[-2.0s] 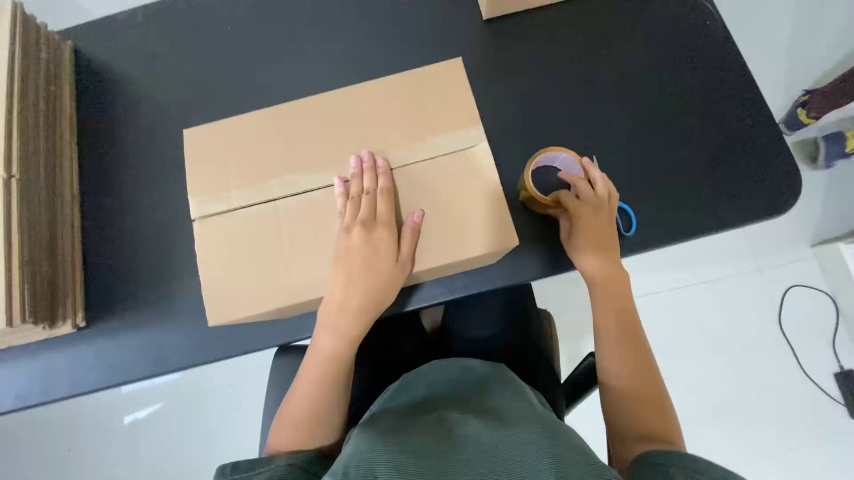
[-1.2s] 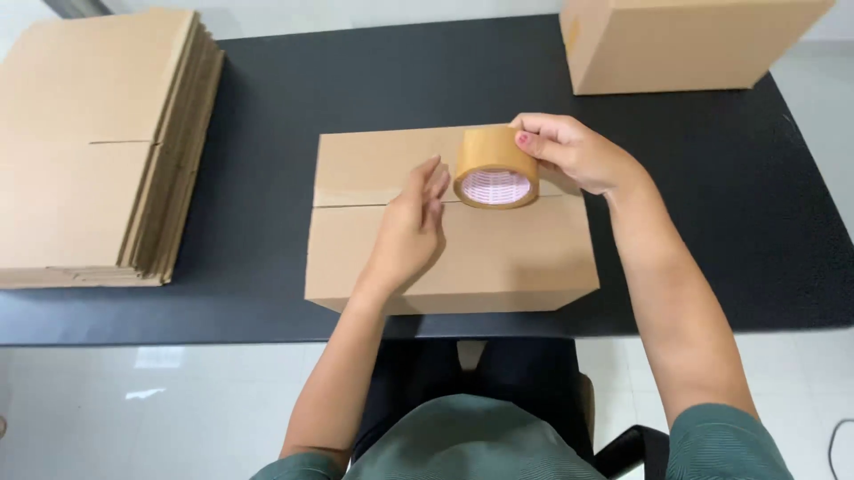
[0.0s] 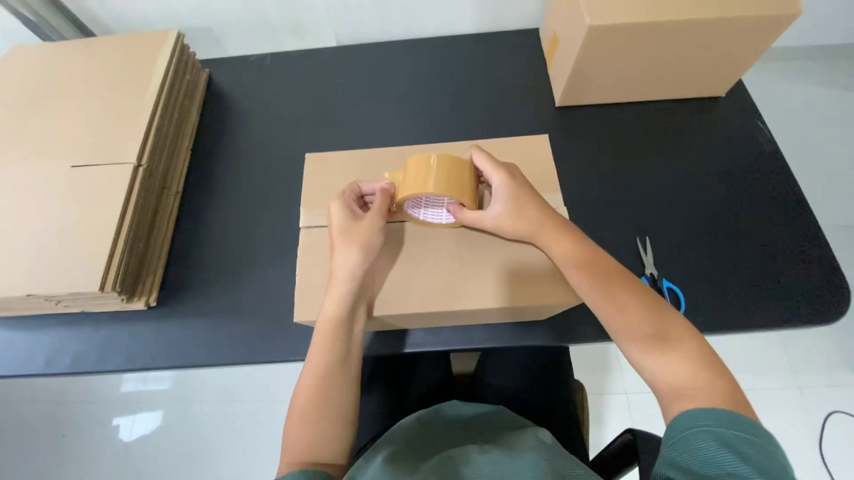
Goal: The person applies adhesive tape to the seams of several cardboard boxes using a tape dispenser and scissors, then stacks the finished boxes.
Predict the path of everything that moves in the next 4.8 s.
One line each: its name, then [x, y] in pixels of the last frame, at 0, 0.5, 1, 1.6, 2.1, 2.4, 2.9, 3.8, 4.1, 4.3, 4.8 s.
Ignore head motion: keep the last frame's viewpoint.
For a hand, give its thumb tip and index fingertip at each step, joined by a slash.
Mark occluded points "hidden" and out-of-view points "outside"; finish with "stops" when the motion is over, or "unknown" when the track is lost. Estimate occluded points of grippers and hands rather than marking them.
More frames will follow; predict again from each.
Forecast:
roll of brown packing tape: [436, 189] [457, 194] [464, 206] [465, 207] [454, 211] [453, 211] [453, 213] [444, 211] stops
left hand: [397, 184]/[397, 190] [251, 205]/[252, 213] [274, 220]/[272, 227] [289, 229]/[290, 238] [258, 215]/[261, 226] [262, 214]/[263, 224] [271, 221]/[270, 230] [309, 230]/[324, 246] [304, 227]/[316, 241] [282, 224]/[312, 215] [309, 254]/[290, 224]
right hand: [445, 215]/[459, 177] [459, 207]/[463, 170] [453, 221]/[454, 185] [456, 222]/[451, 189] [449, 225]/[442, 192] [447, 229]/[441, 196] [443, 235]/[435, 198] stops

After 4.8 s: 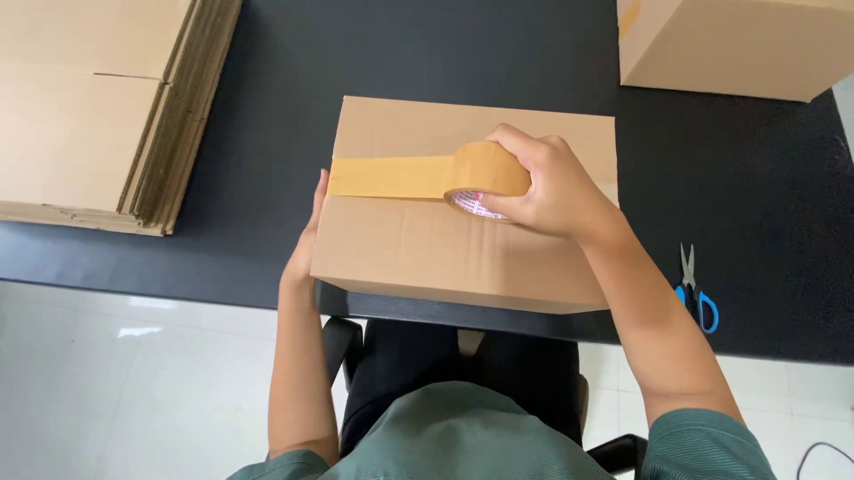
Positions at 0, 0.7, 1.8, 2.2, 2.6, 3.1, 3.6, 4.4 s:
roll of brown packing tape: [487, 181] [565, 173] [696, 221] [685, 227] [671, 228] [669, 230] [668, 230] [650, 232]
left hand: [333, 204]/[315, 168] [377, 274]/[383, 132] [355, 265]/[390, 125] [366, 265]/[385, 146] [476, 232]/[420, 167] [646, 269]/[591, 183] [644, 270]/[597, 184] [640, 272]/[597, 185]
right hand: [475, 202]/[479, 164] [535, 197]/[551, 149] [656, 227]/[658, 214] [645, 226]/[651, 219] [633, 212]/[643, 210] [632, 210]/[639, 210] [643, 213]/[647, 205] [627, 232]/[624, 235]

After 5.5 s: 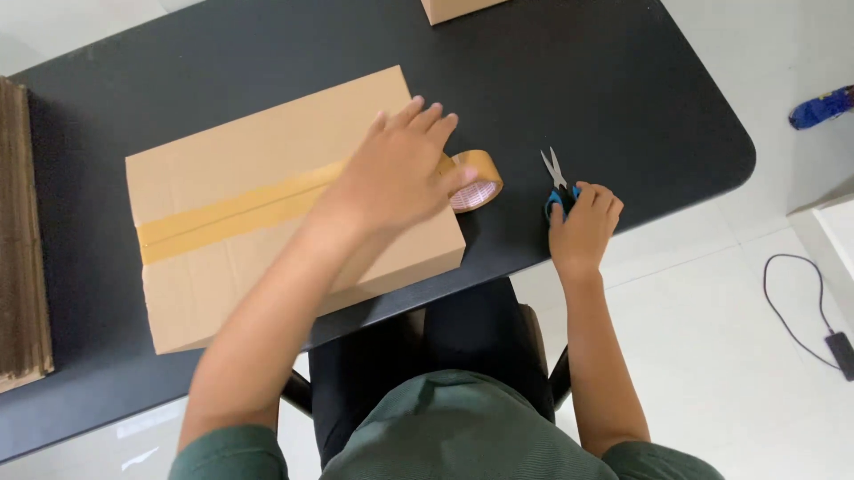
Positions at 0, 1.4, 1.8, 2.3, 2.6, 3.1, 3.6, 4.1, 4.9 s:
roll of brown packing tape: [472, 180] [530, 146] [528, 148] [528, 147] [529, 149] [528, 140] [515, 135] [528, 153] [513, 163]
blue-handled scissors: [560, 189] [499, 192] [495, 186] [496, 188] [496, 190] [485, 197] [516, 209] [585, 192] [556, 186]
left hand: [470, 171]/[446, 118] [521, 127]/[541, 105] [521, 129]/[536, 109] [521, 131]/[539, 108] [522, 131]/[536, 111] [519, 135]/[536, 114] [517, 133]/[538, 114] [554, 158]/[567, 148] [538, 294]/[541, 271]
right hand: [561, 206]/[576, 190] [501, 199]/[481, 222] [496, 190]/[482, 214] [495, 200]/[489, 219] [489, 205]/[493, 224] [477, 209]/[483, 227] [513, 230]/[528, 229] [553, 203]/[566, 198] [466, 155]/[455, 162]

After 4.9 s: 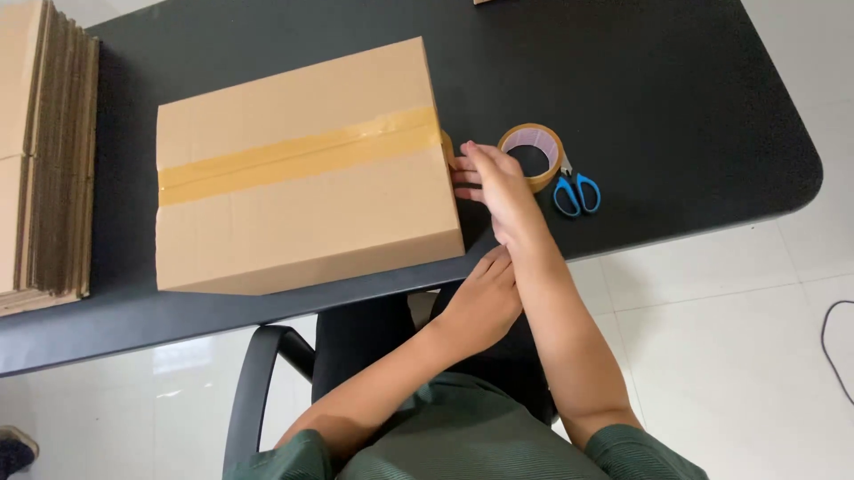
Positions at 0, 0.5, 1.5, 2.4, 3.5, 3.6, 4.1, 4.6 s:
brown cardboard box: [307, 171] [307, 171] [295, 169] [288, 182] outside outside outside outside
left hand: [524, 297]/[532, 274] [471, 229]/[471, 200] [414, 179]/[349, 122] [313, 207]/[276, 158] [321, 79]/[258, 25] [361, 9]/outside outside outside
right hand: [467, 143]/[460, 150] [451, 145]/[459, 138] [454, 153]/[479, 134] [464, 187]/[440, 169] [586, 4]/outside outside outside outside

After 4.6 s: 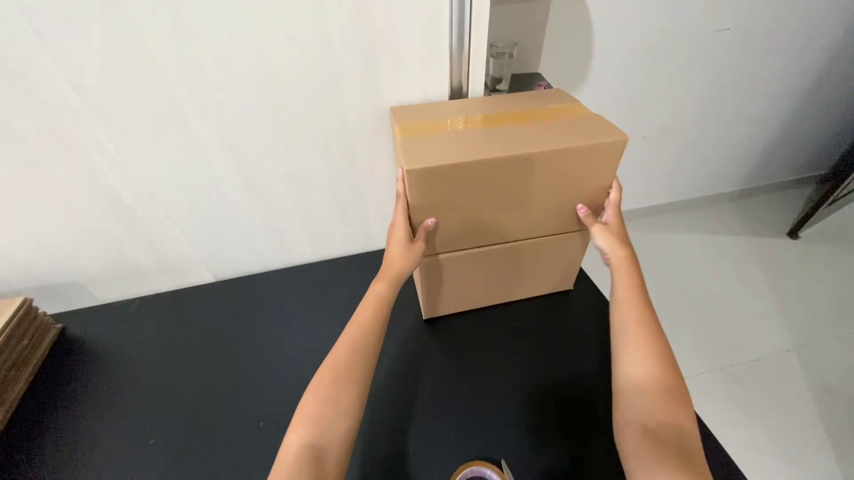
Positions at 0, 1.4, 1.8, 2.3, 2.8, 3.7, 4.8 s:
brown cardboard box: [507, 168] [317, 126] stops
brown cardboard box with printed flap: [9, 311] [9, 311] [9, 311] outside outside [398, 299] [250, 321]
left hand: [435, 213]/[400, 163] [102, 435]/[77, 418] outside outside outside outside outside
right hand: [574, 200]/[609, 168] [185, 359]/[172, 349] outside outside [43, 472]/[65, 462] [551, 204]/[548, 189] [467, 182]/[469, 150]

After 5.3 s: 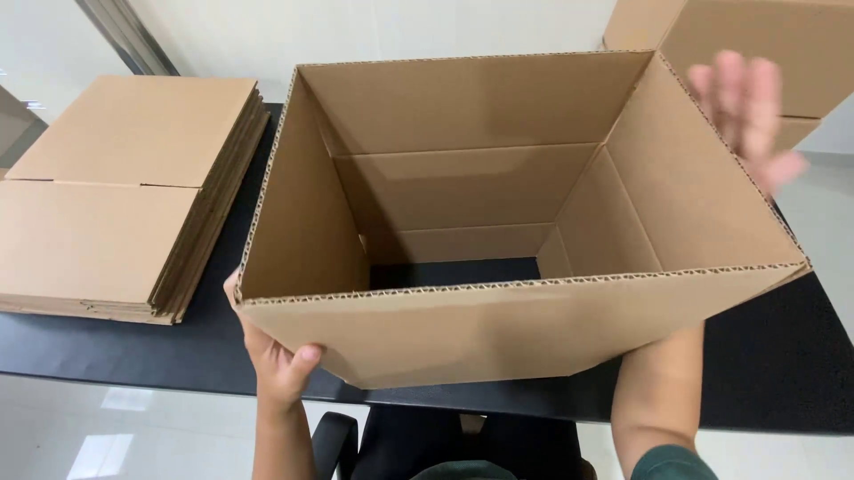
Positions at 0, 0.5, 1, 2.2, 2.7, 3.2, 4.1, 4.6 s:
roll of brown packing tape: [617, 389] [617, 389] [617, 389] [617, 389] [617, 389] [664, 308] [514, 209] [492, 218]
brown cardboard box with printed flap: [494, 220] [502, 232] [511, 229] [502, 248] [520, 251] [522, 253] [501, 274] [505, 275]
left hand: [307, 342]/[259, 274] [300, 336]/[344, 259] [314, 307]/[345, 262] [477, 291]/[466, 233] [483, 285]/[459, 217] [479, 277]/[457, 215] [474, 282]/[443, 220] [446, 181]/[461, 158]
right hand: [740, 93]/[749, 158] [797, 257]/[641, 179] [684, 226]/[593, 281] [611, 245]/[586, 205] [677, 245]/[659, 230] [663, 336]/[648, 340] [546, 160]/[539, 188] [519, 164]/[526, 196]

